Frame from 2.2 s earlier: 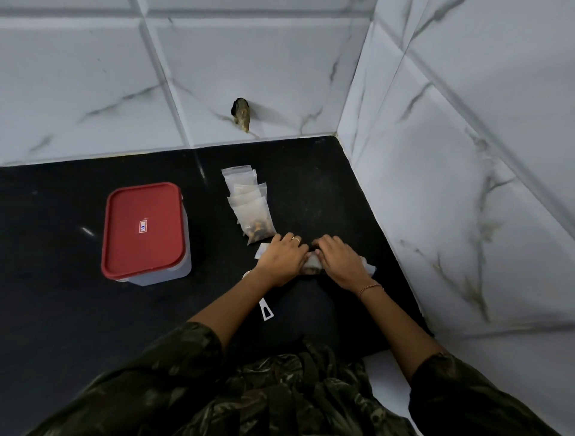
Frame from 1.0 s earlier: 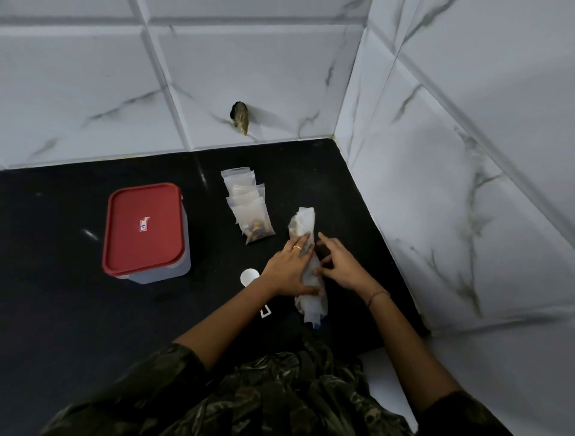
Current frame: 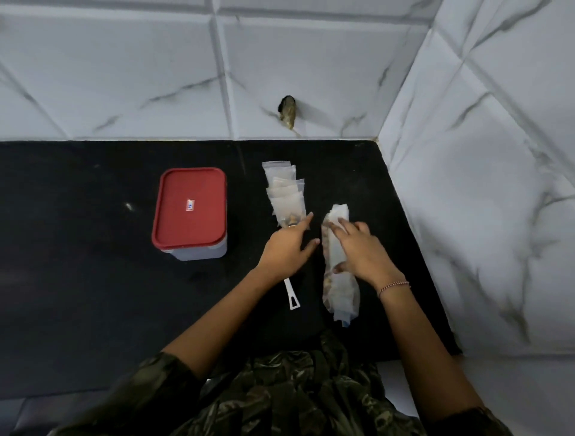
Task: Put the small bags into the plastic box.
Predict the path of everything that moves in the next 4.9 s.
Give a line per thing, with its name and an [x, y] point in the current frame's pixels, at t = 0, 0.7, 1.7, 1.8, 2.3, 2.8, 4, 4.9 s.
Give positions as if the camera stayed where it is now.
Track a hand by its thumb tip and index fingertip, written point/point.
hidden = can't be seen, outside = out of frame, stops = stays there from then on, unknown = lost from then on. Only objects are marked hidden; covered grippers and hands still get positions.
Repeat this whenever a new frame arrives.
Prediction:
large rolled plastic bag of nuts: [340, 265] [301, 277] stops
red box lid: [190, 207] [193, 206] [207, 228] [205, 229] [203, 227] [185, 186] [220, 171] [222, 190]
clear plastic box: [196, 238] [204, 235] [210, 256] [210, 257] [208, 258] [213, 241] [226, 261] [226, 261]
left hand: [316, 236]/[310, 206] [176, 227]/[152, 206] [182, 247]/[168, 232] [196, 268]/[169, 235] [216, 281]/[165, 239] [222, 286]/[171, 247] [191, 181]/[188, 178] [198, 195]/[188, 193]
right hand: [334, 266]/[329, 216] [219, 240]/[204, 217] [210, 273]/[208, 251] [211, 272]/[208, 250] [204, 258]/[212, 247] [205, 171]/[217, 179] [241, 135]/[241, 146] [250, 187]/[252, 185]

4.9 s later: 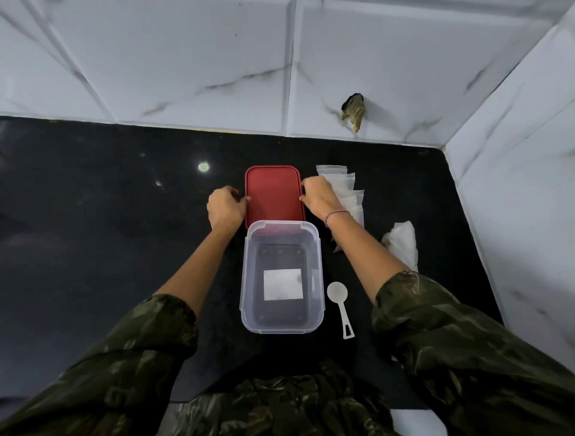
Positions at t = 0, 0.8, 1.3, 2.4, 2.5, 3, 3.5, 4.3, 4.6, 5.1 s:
large rolled plastic bag of nuts: [402, 246] [387, 280] [383, 280] [292, 219] [283, 218] [271, 238] [272, 252] [278, 275] [280, 284] [285, 295]
left hand: [249, 198]/[237, 194] [389, 282]/[386, 270] [393, 292]/[380, 276] [282, 240]/[285, 219] [269, 238]/[273, 218] [279, 236]/[267, 222] [282, 242]/[272, 242] [268, 265]/[272, 238] [265, 262]/[275, 240] [284, 272]/[287, 241]
right hand: [303, 194]/[304, 191] [391, 281]/[400, 265] [400, 292]/[410, 283] [295, 238]/[304, 228] [282, 239]/[295, 226] [266, 269]/[274, 247] [273, 262]/[271, 199] [299, 242]/[294, 240] [290, 235]/[288, 235] [289, 252]/[282, 236]

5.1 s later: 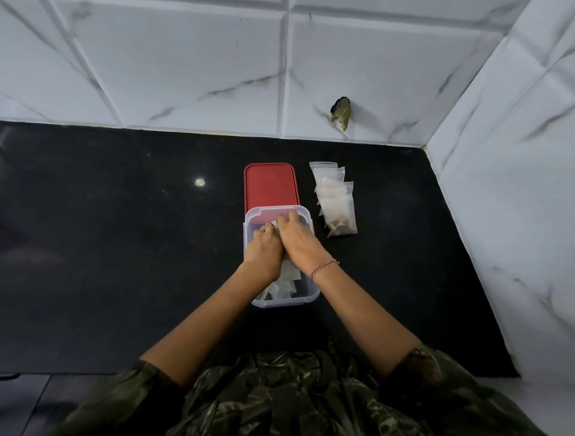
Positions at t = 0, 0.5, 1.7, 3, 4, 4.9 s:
small zip bags of nuts: [338, 210] [338, 210] [338, 209] [344, 200] [278, 224] [278, 230]
left hand: [281, 251]/[284, 224] [279, 255]/[277, 223] [317, 196]/[314, 195] [333, 192]/[330, 195] [261, 197]/[258, 218] [260, 241]/[261, 236]
right hand: [286, 233]/[279, 219] [279, 228]/[279, 220] [346, 200]/[354, 195] [360, 190]/[359, 192] [292, 203]/[290, 217] [281, 224]/[289, 217]

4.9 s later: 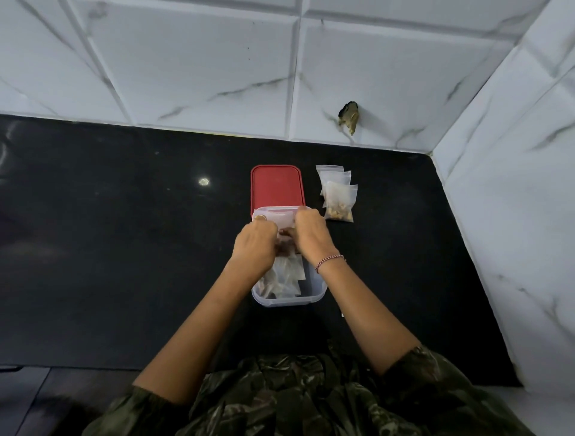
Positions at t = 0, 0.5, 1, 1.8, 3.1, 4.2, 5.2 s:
small zip bags of nuts: [284, 232] [283, 241] [284, 240] [290, 246] [290, 246] [290, 246] hidden
small zip bags of nuts: [340, 200] [340, 200] [340, 200] [341, 197] [346, 191] [324, 175] [276, 231]
left hand: [266, 242]/[267, 237] [273, 245]/[278, 236] [277, 239]/[278, 228] [324, 193]/[318, 193] [332, 181]/[328, 183] [309, 151]/[315, 155] [256, 203]/[252, 191]
right hand: [287, 226]/[295, 219] [289, 238]/[286, 232] [282, 243]/[283, 229] [352, 187]/[362, 178] [349, 185]/[357, 179] [329, 155]/[326, 152] [279, 216]/[285, 228]

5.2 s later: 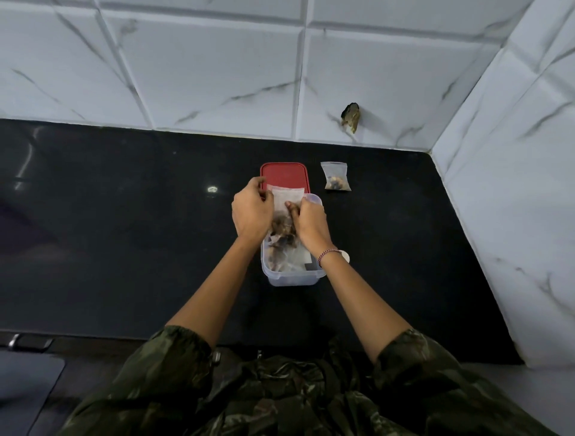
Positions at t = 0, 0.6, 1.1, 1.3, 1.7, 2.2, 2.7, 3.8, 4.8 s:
small zip bags of nuts: [285, 214] [292, 220] [289, 221] [290, 222] [294, 242] [293, 252] stops
single small zip bag of nuts: [336, 177] [336, 177] [336, 177] [336, 177] [336, 177] [336, 177] [335, 179] [330, 160] [293, 208]
left hand: [267, 188]/[264, 178] [281, 222]/[283, 219] [289, 234]/[287, 225] [291, 236]/[287, 232] [285, 220]/[286, 219] [315, 160]/[314, 166] [325, 176]/[321, 180] [317, 145]/[319, 147] [278, 184]/[278, 193]
right hand: [288, 200]/[293, 212] [305, 211]/[305, 196] [298, 233]/[297, 226] [300, 224]/[296, 224] [302, 225]/[307, 233] [338, 168]/[337, 160] [350, 174]/[355, 171] [338, 169]/[334, 161] [309, 187]/[305, 194]

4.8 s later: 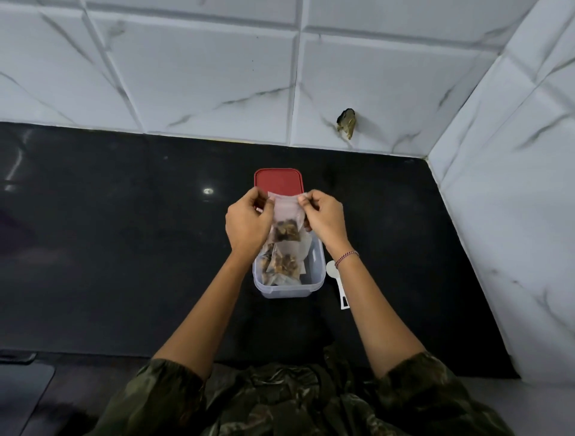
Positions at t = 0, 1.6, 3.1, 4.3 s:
red box lid: [279, 183] [279, 183] [286, 172] [288, 243]
single small zip bag of nuts: [287, 218] [286, 230] [278, 236] hidden
left hand: [270, 195]/[271, 205] [270, 228]/[271, 227] [245, 178]/[258, 185] [258, 235]/[250, 229]
right hand: [303, 198]/[298, 205] [292, 232]/[290, 233] [321, 175]/[313, 182] [320, 238]/[324, 225]

